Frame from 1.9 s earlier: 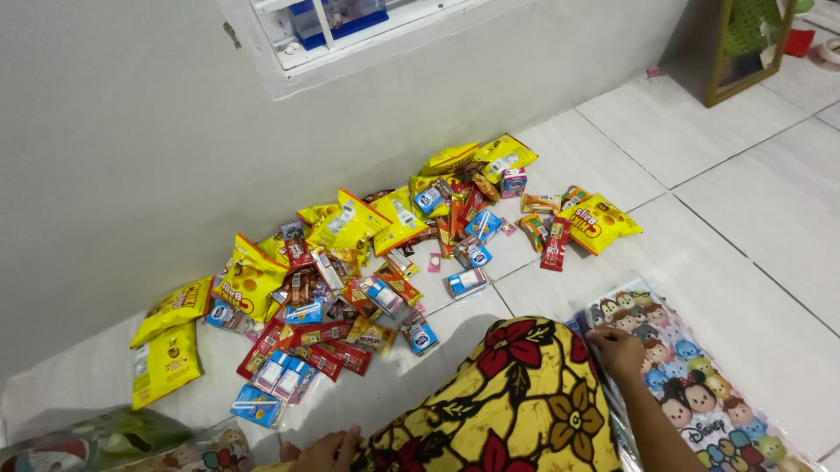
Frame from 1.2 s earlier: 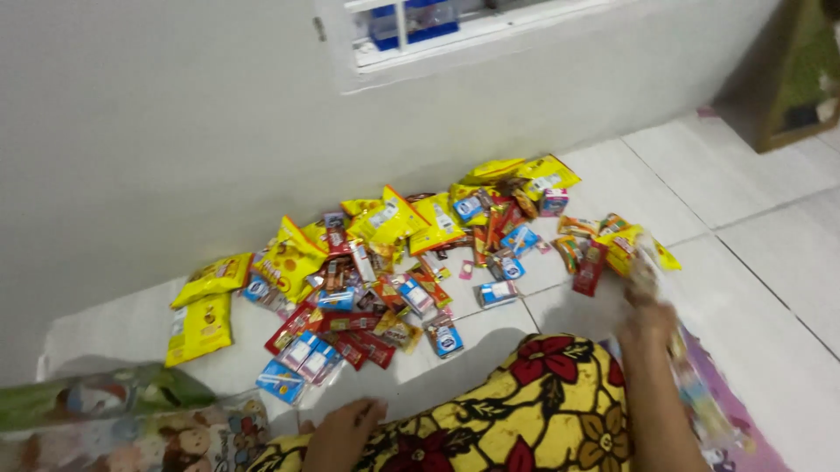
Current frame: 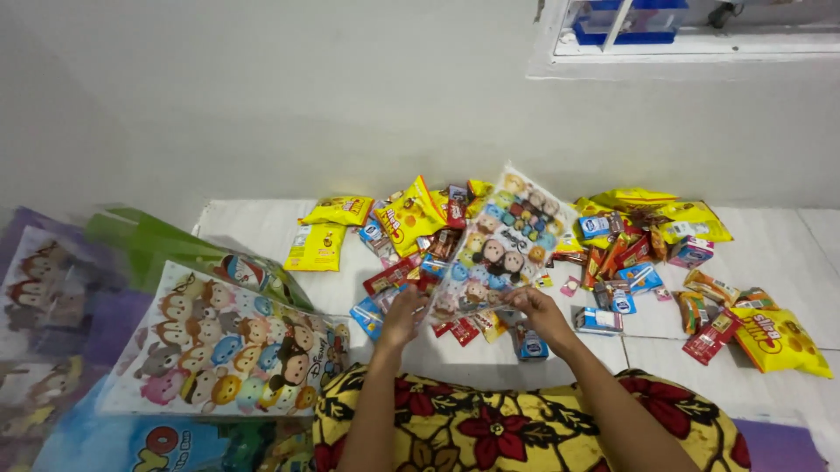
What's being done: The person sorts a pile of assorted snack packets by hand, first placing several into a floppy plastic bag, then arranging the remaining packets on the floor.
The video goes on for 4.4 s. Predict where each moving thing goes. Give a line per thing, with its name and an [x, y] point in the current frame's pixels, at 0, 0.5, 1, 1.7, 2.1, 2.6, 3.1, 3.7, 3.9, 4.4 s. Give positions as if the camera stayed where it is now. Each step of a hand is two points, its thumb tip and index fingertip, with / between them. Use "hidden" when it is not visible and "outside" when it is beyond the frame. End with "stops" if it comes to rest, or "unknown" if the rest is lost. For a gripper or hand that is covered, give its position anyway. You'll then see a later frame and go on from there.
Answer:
Disney Tsum Tsum plastic bag: [501, 252] [482, 274] [482, 297] [481, 297] [483, 298] [480, 311] [479, 296] stops
small blue and brown milk carton: [529, 341] [529, 341] [529, 341] [529, 341] [529, 341] [529, 341] [529, 341] [531, 315] [536, 325] [543, 303]
left hand: [406, 284]/[410, 287] [434, 325]/[439, 319] [450, 342]/[451, 333] [463, 358]/[466, 358] [458, 356]/[460, 365] [455, 374]/[460, 372] [453, 360]/[461, 353] [440, 344]/[459, 336] [445, 346]/[461, 331] [448, 356]/[455, 327]
right hand: [514, 298]/[505, 297] [510, 323]/[504, 316] [504, 350]/[506, 344] [506, 367]/[502, 355] [502, 352]/[516, 332] [491, 358]/[491, 351] [499, 371]/[502, 373] [531, 312]/[528, 315] [521, 334]/[554, 326] [529, 315]/[553, 308]

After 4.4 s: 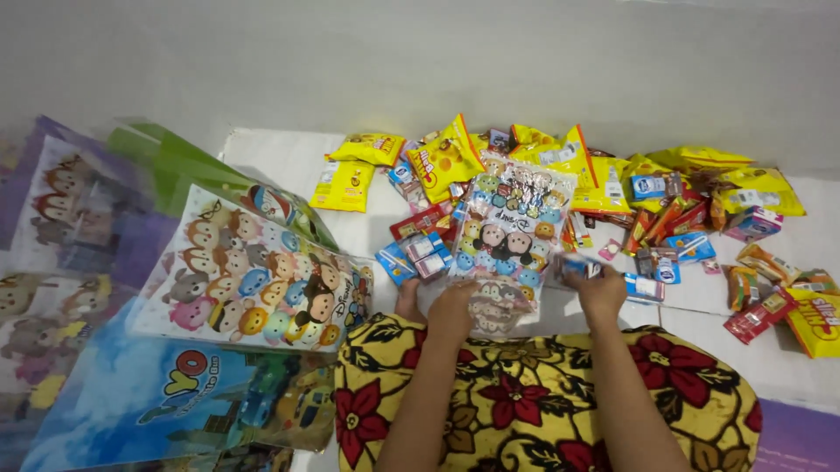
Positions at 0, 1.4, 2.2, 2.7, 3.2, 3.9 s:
small blue and brown milk carton: [577, 267] [526, 303] [534, 297] [525, 301] [523, 298] [519, 295]
yellow and white snack bar: hidden hidden [579, 238] [556, 258] [503, 300] hidden
left hand: [468, 311]/[479, 283] [467, 301]/[481, 278] [475, 297]/[490, 282] [472, 296]/[487, 280] [474, 294]/[491, 278] [444, 262]/[452, 251]
right hand: [559, 278]/[586, 273] [558, 290]/[546, 280] [573, 276]/[575, 267] [567, 258]/[580, 246] [514, 304]/[510, 294] [530, 280]/[522, 276]

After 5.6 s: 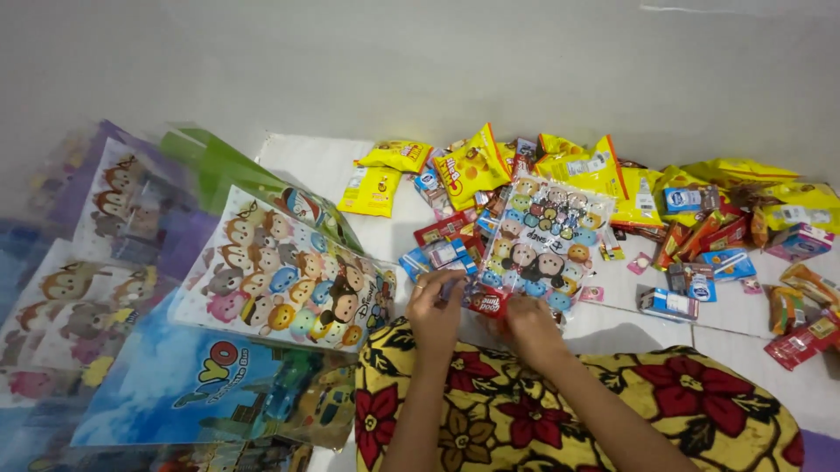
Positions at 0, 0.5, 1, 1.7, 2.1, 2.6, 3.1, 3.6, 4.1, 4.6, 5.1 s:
small red cookie packet: [487, 300] [501, 320] [516, 312] [521, 310] [520, 312] [518, 312] [516, 312] [519, 312] [518, 314] [513, 312] hidden
small pink candy packet: [592, 294] [592, 294] [592, 294] [592, 294] [592, 294] [592, 294] [592, 294] [592, 294] [592, 290] [592, 287] [527, 287]
left hand: [463, 283]/[465, 275] [494, 295]/[498, 291] [512, 306]/[512, 291] [482, 238]/[484, 227] [493, 211]/[495, 207] [472, 205]/[465, 195] [495, 303]/[491, 297] [511, 325]/[514, 304] [510, 324]/[512, 299] [499, 324]/[510, 295] [498, 309]/[507, 286]
right hand: [504, 326]/[504, 315] [522, 338]/[531, 310] [520, 332]/[528, 305] [514, 328]/[517, 300] [514, 328]/[514, 299] [512, 328]/[513, 298] [515, 330]/[515, 296] [518, 327]/[516, 290] [574, 310]/[588, 269] [588, 292]/[584, 287] [515, 297]/[520, 285]

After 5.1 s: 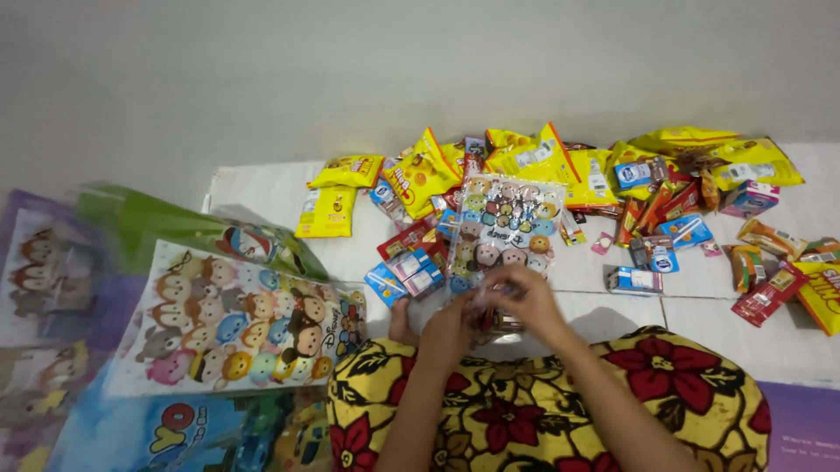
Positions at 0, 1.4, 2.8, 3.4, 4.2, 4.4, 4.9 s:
Disney Tsum Tsum plastic bag: [505, 249] [504, 251] [487, 280] [510, 300] [507, 273] [487, 248] [463, 213]
left hand: [466, 316]/[473, 290] [450, 319]/[448, 298] [419, 271]/[416, 275] [409, 248]/[403, 248] [474, 328]/[461, 311] [464, 302]/[454, 304] [444, 273]/[437, 274]
right hand: [480, 302]/[483, 289] [513, 292]/[496, 284] [566, 282]/[568, 283] [631, 231]/[636, 231] [518, 336]/[523, 313] [513, 305]/[519, 295] [514, 300]/[519, 274]

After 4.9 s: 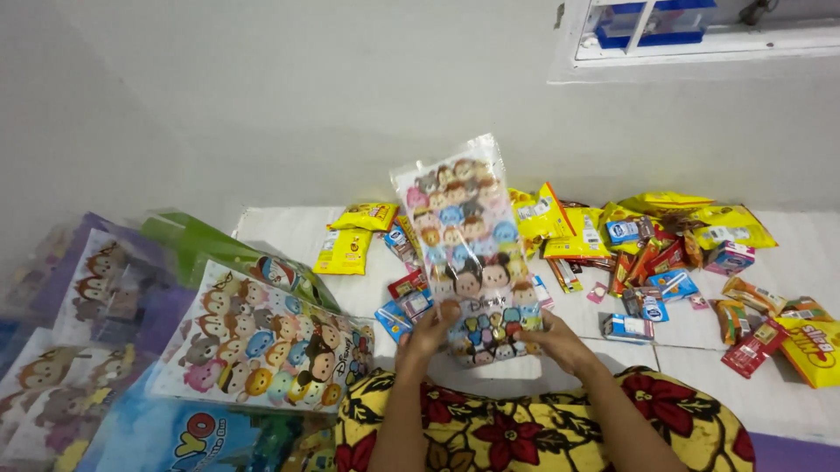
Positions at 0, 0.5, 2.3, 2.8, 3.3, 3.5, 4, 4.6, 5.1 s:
Disney Tsum Tsum plastic bag: [470, 256] [481, 266] hidden hidden [522, 307] [530, 316] [516, 327] stops
yellow Chiki Balls packet: [812, 350] [812, 350] [808, 336] [832, 355] outside outside [733, 199] [630, 205] [583, 235]
left hand: [451, 309]/[444, 311] [476, 348]/[451, 322] unknown
right hand: [515, 337]/[520, 314] [508, 357]/[509, 333] [825, 325]/outside [833, 380]/outside outside outside [754, 227]/[783, 183] [654, 233]/[682, 200] [603, 254]/[625, 221]

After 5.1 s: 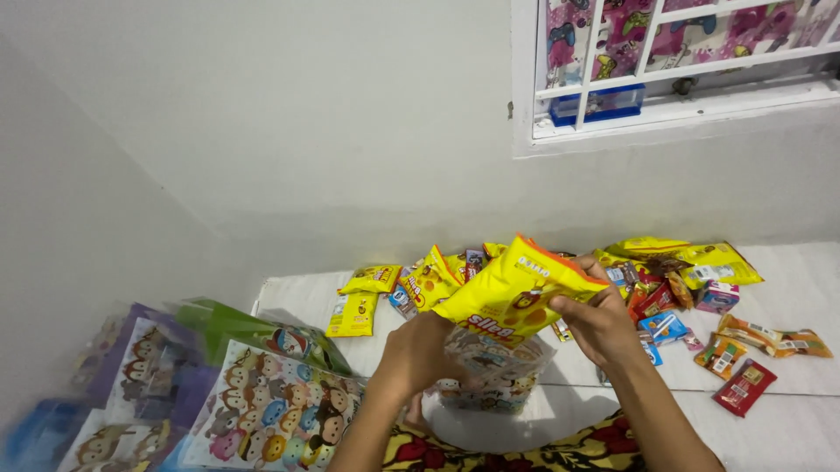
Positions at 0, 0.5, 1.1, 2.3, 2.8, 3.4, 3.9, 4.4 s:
Disney Tsum Tsum plastic bag: [493, 371] [484, 367] [483, 358] [232, 303] [194, 305] [194, 305] hidden hidden
yellow Chiki Balls packet: [520, 292] [496, 331] hidden hidden hidden hidden hidden hidden
left hand: [473, 381]/[445, 357] [428, 337]/[444, 312] [450, 347]/[450, 329] [176, 306]/[177, 306] [168, 330]/[160, 329] [351, 319]/[356, 319] [467, 442]/[472, 431] [470, 435]/[464, 429]
right hand: [553, 303]/[570, 273] [511, 340]/[524, 318] [585, 334]/[586, 330] unknown

